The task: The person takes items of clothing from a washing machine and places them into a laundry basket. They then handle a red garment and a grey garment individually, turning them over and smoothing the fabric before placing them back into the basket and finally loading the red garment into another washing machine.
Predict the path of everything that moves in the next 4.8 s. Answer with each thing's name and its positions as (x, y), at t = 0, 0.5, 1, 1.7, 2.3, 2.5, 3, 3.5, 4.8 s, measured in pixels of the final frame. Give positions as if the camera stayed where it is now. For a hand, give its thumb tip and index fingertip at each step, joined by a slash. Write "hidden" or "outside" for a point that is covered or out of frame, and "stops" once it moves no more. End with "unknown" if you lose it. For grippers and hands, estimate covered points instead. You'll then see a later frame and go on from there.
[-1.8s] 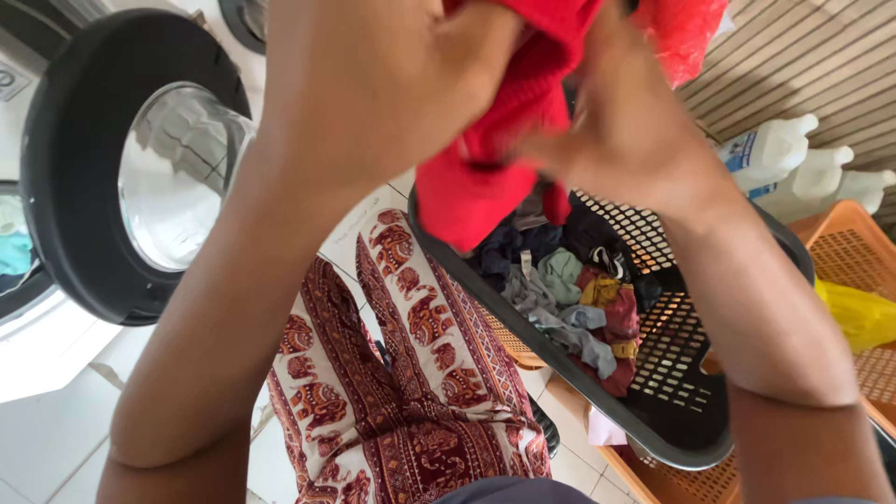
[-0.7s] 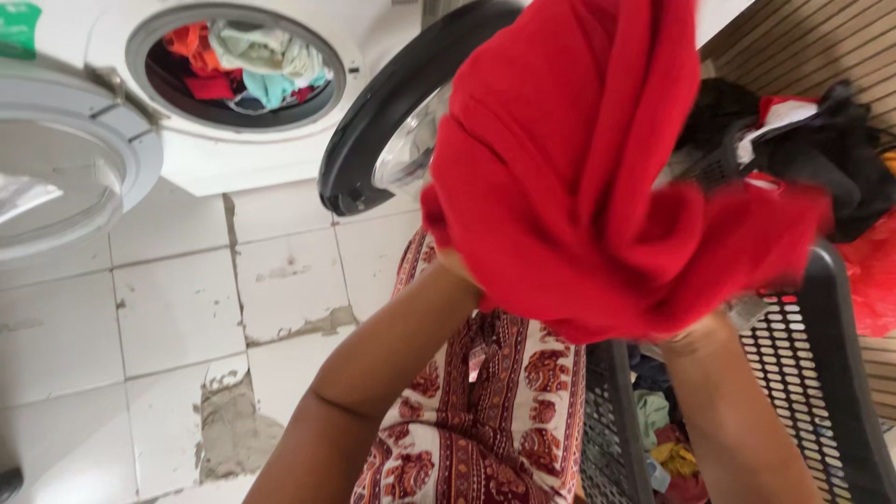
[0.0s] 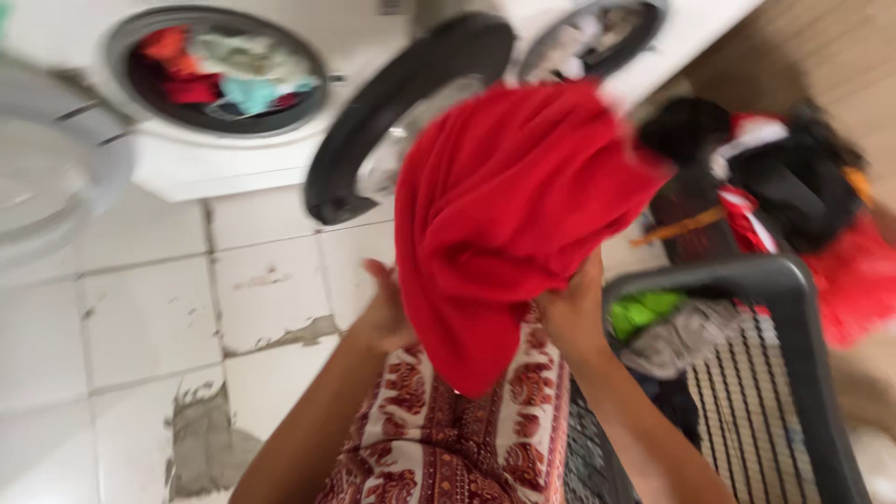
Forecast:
red garment: (504, 217) (362, 223) (234, 59) (212, 64) (209, 15) (226, 28) hidden hidden hidden
grey garment: (682, 336) (682, 336) (682, 336) (682, 336) (682, 336) (682, 336) (682, 336) (682, 336) (735, 365)
left hand: (363, 264)/(455, 241) (343, 242)/(366, 231) (254, 67)/(219, 121) (292, 44)/(277, 7) (258, 25)/outside (271, 77)/(201, 46) (539, 267)/(546, 224) (604, 354)/(623, 331) (662, 359)/(679, 351)
right hand: (522, 274)/(568, 216) (443, 293)/(441, 222) (419, 185)/(409, 129) (449, 89)/(452, 46) (501, 99)/(508, 67) (518, 153)/(529, 112) (595, 323)/(612, 297) (615, 425)/(615, 428) (720, 350)/(747, 344)

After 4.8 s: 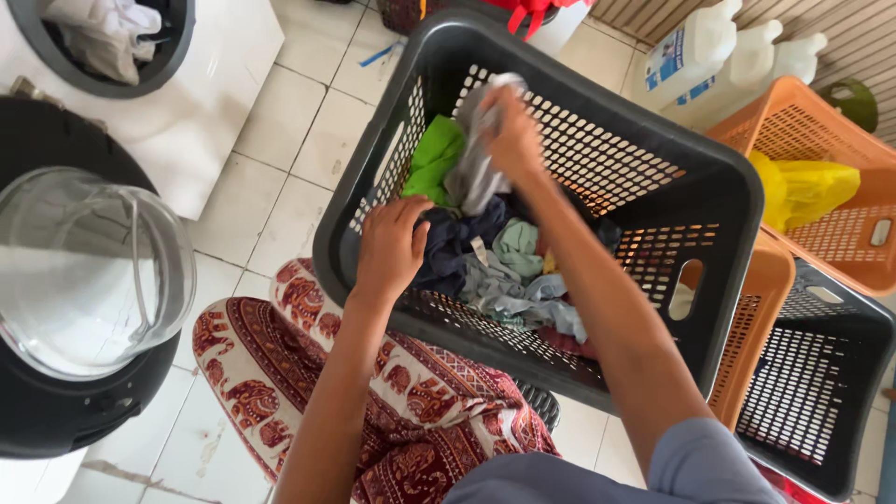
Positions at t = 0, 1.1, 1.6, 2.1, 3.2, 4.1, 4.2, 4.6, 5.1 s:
grey garment: (483, 147) (426, 255) (461, 290) (412, 278) (458, 257) (452, 265) (453, 267) (461, 287) (434, 288)
left hand: (428, 223)/(429, 202) (401, 238)/(435, 236) (420, 295)/(425, 263) (335, 248)/(378, 242) (404, 305)/(424, 233) (430, 268)/(414, 221) (440, 274)/(406, 212) (438, 250)/(441, 240) (379, 221)/(406, 218)
right hand: (486, 129)/(490, 103) (443, 244)/(457, 219) (525, 240)/(508, 219) (452, 255)/(464, 221) (516, 240)/(524, 212) (511, 275)/(514, 265) (508, 262)/(511, 260) (480, 259)/(490, 247) (440, 305)/(471, 262)

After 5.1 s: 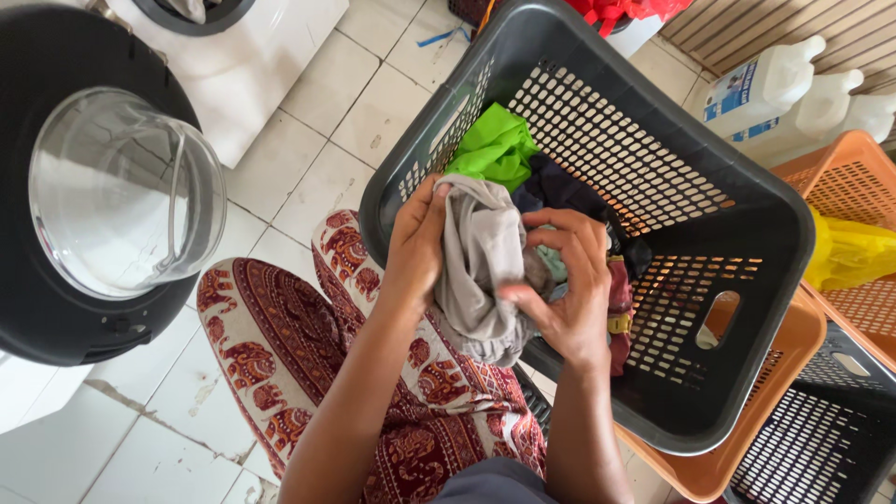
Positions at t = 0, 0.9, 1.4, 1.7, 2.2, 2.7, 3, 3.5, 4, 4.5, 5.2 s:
grey garment: (480, 266) (537, 258) (500, 236) (524, 247) (548, 235) (519, 210) (531, 248) (584, 217) (504, 218) (535, 253) (523, 261)
left hand: (441, 188)/(467, 191) (481, 214)/(476, 210) (485, 207)/(483, 223) (487, 199)/(472, 199) (504, 243)/(498, 220) (517, 243)/(515, 224) (521, 286)/(484, 187) (497, 256)/(503, 214) (488, 225)/(493, 173) (468, 201)/(435, 155) (497, 218)/(503, 215)
right hand: (494, 280)/(531, 242) (609, 239)/(613, 234) (515, 236)/(527, 230) (618, 240)/(602, 236) (639, 248)/(631, 238) (534, 253)/(569, 225) (569, 244)/(568, 241) (644, 245)/(713, 230) (549, 241)/(580, 210) (654, 241)/(628, 245) (594, 239)/(618, 231)

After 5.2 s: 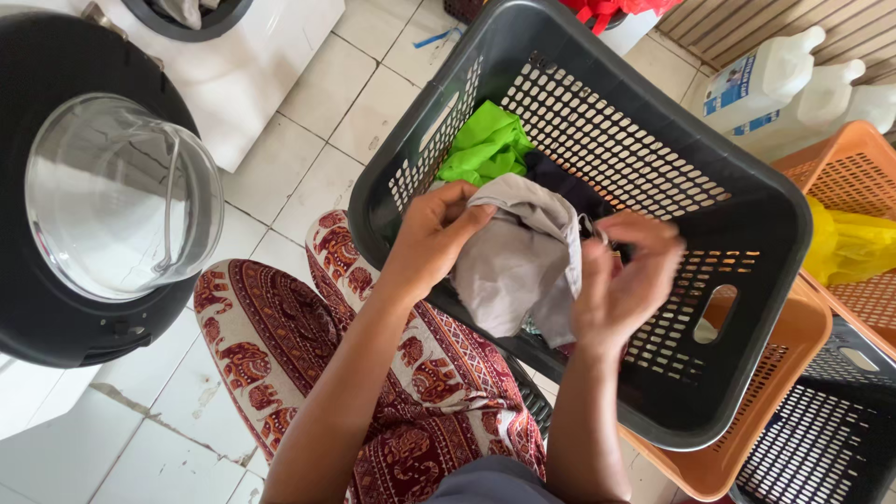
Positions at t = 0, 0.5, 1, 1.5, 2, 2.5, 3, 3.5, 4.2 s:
grey garment: (515, 255) (486, 229) (489, 236) (540, 209) (559, 213) (524, 228) (514, 225) (471, 205) (512, 246)
left hand: (488, 212)/(494, 209) (468, 186)/(492, 194) (505, 253)/(498, 200) (499, 228)/(458, 202) (466, 214)/(451, 213) (498, 200)/(506, 206) (459, 179)/(485, 189) (478, 223)/(469, 176) (480, 213)/(481, 191)
right hand: (582, 229)/(607, 222) (511, 236)/(518, 225) (509, 243)/(513, 235) (584, 229)/(580, 237) (687, 245)/(677, 254) (576, 230)/(593, 215) (596, 222)/(587, 199) (499, 232)/(516, 203) (550, 218)/(559, 213)

